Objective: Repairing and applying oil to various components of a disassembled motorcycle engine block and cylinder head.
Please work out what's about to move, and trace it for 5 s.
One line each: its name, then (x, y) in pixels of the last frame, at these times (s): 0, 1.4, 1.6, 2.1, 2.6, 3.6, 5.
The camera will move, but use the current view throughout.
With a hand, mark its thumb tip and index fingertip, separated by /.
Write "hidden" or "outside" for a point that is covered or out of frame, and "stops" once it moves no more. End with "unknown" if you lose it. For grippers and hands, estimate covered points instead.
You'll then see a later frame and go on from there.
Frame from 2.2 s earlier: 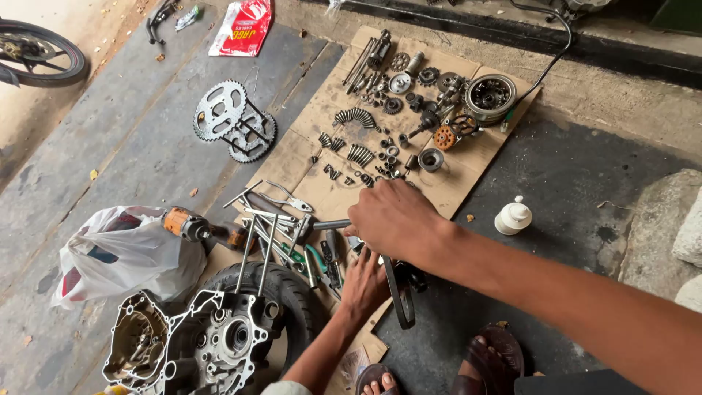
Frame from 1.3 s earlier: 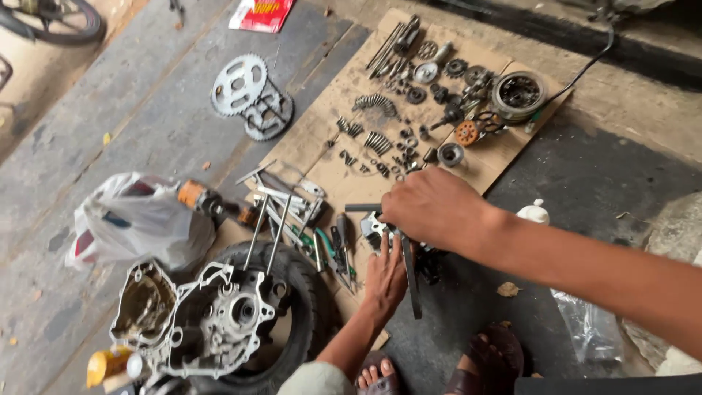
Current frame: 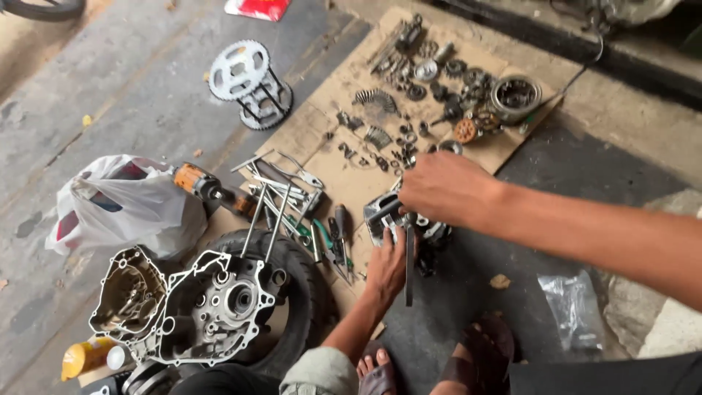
T-handle valve spring compressor clamp: (410, 241) (418, 267) (419, 268) (430, 263) (423, 218) (412, 208) (402, 200)
black and silver cylinder head: (406, 228) (399, 228) (406, 221) (400, 226) (396, 223) (393, 225) (386, 220)
left hand: (406, 250)/(412, 228) (400, 262)/(403, 245) (399, 262)/(401, 250) (416, 269)/(400, 227) (431, 260)/(400, 221) (432, 262)/(409, 216) (429, 244)/(406, 214)
right hand: (410, 213)/(432, 198) (365, 243)/(379, 204) (363, 237)/(384, 217) (401, 214)/(391, 196) (434, 183)/(449, 161) (432, 181)/(447, 160) (425, 184)/(407, 165)

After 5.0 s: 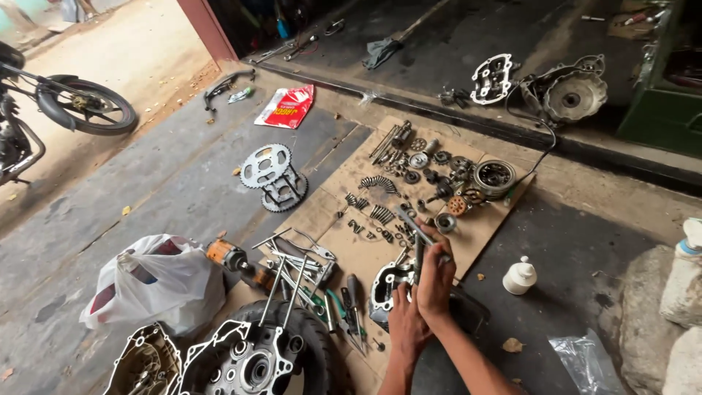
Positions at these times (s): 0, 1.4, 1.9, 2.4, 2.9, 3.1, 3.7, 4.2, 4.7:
T-handle valve spring compressor clamp: (419, 258) (427, 268) (459, 293) (471, 293) (428, 263) (428, 265) (433, 256) (432, 271) (445, 256)
left hand: (442, 315)/(418, 286) (445, 329)/(420, 289) (450, 332)/(423, 289) (449, 326)/(418, 298) (449, 324)/(416, 297) (449, 328)/(415, 299) (445, 325)/(416, 298) (446, 339)/(413, 290) (443, 337)/(419, 289)
right hand: (438, 243)/(421, 230) (406, 228)/(416, 230) (402, 236)/(410, 235) (410, 235)/(421, 242) (415, 241)/(423, 247) (434, 243)/(426, 233) (422, 210)/(424, 215) (413, 232)/(420, 220) (451, 219)/(441, 222)

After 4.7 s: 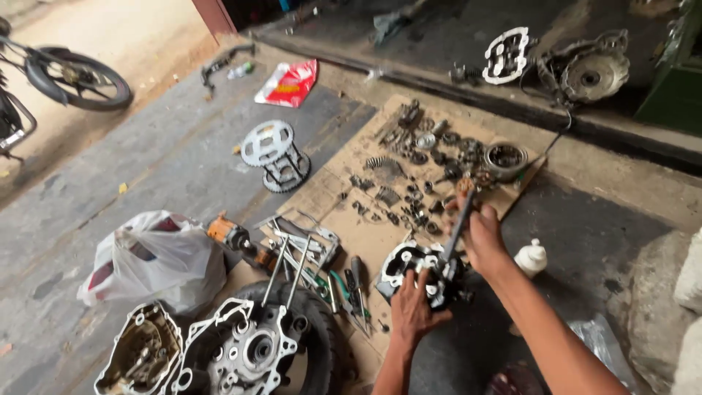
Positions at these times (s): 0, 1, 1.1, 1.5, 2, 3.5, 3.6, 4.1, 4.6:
T-handle valve spring compressor clamp: (454, 236) (451, 241) (450, 242) (446, 247) (450, 240) (443, 243) (445, 246) (446, 248) (451, 245)
right hand: (461, 198)/(451, 201) (482, 195)/(469, 218) (454, 209)/(465, 224) (451, 225)/(434, 215) (481, 188)/(463, 197) (451, 224)/(464, 211) (453, 220)/(468, 215) stops

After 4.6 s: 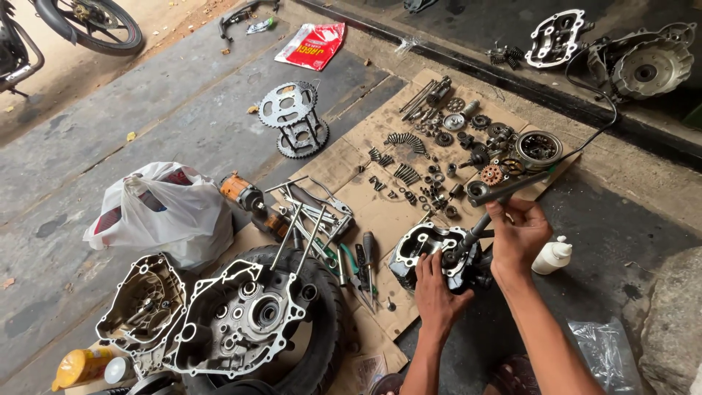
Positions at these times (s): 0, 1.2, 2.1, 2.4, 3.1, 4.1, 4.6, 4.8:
T-handle valve spring compressor clamp: (478, 229) (481, 227) (488, 242) (484, 236) (481, 232) (482, 219) (492, 213) (493, 214)
left hand: (470, 295)/(437, 250) (468, 290)/(436, 248) (467, 293)/(444, 253) (470, 291)/(443, 252) (469, 291)/(441, 251) (445, 287)/(436, 240) (440, 284)/(433, 241) (434, 278)/(425, 237)
right hand: (490, 202)/(502, 199) (495, 199)/(497, 187) (494, 205)/(496, 197) (484, 196)/(489, 197) (484, 197)/(496, 201) (491, 184)/(489, 178) (510, 169)/(503, 167) (507, 176)/(502, 176)

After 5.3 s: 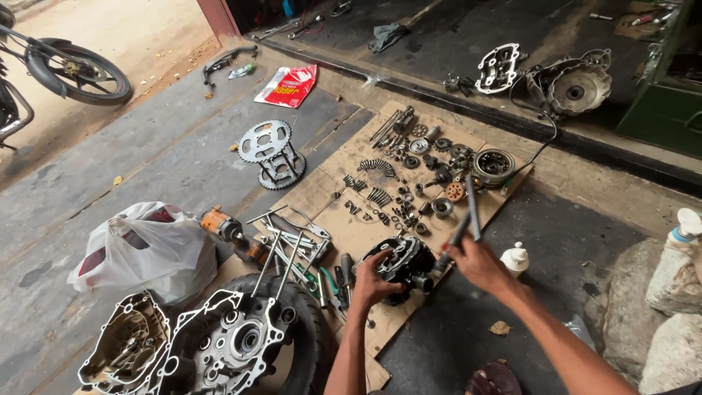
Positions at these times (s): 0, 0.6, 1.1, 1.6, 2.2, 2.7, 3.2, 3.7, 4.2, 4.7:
T-handle valve spring compressor clamp: (455, 239) (518, 314) (486, 311) stops
black and silver cylinder head: (398, 267) (410, 281) (414, 282) (416, 287) (416, 287) (416, 285) (414, 279) (412, 278) (429, 270) (412, 284)
left hand: (400, 285)/(391, 248) (439, 322)/(423, 279) (436, 318)/(423, 282) (390, 220)/(361, 213) (302, 302)/(294, 269) (343, 297)/(337, 259) (338, 305)/(335, 268) (335, 305)/(333, 264) (353, 285)/(349, 248) (405, 308)/(381, 298)
right hand: (448, 246)/(447, 252) (501, 287)/(508, 293) (469, 290)/(481, 286) (422, 295)/(432, 296) (358, 370)/(362, 366) (453, 292)/(464, 278) (441, 286)/(456, 270) (439, 294)/(455, 273) (390, 329)/(387, 322) (429, 264)/(439, 251)

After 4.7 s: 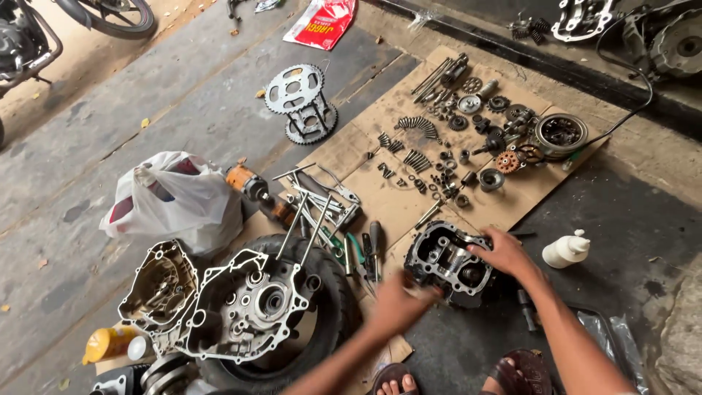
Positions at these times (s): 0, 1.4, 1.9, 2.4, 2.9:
black and silver cylinder head: (450, 263) (605, 240) outside (588, 237) (464, 247)
left hand: (440, 293)/(413, 276) (555, 264)/(512, 246) (610, 313)/(527, 249) (563, 267)/(492, 238) (468, 262)/(449, 274)
right hand: (471, 240)/(484, 226) (631, 293)/(689, 203) outside (642, 249)/(654, 186) (497, 239)/(499, 232)

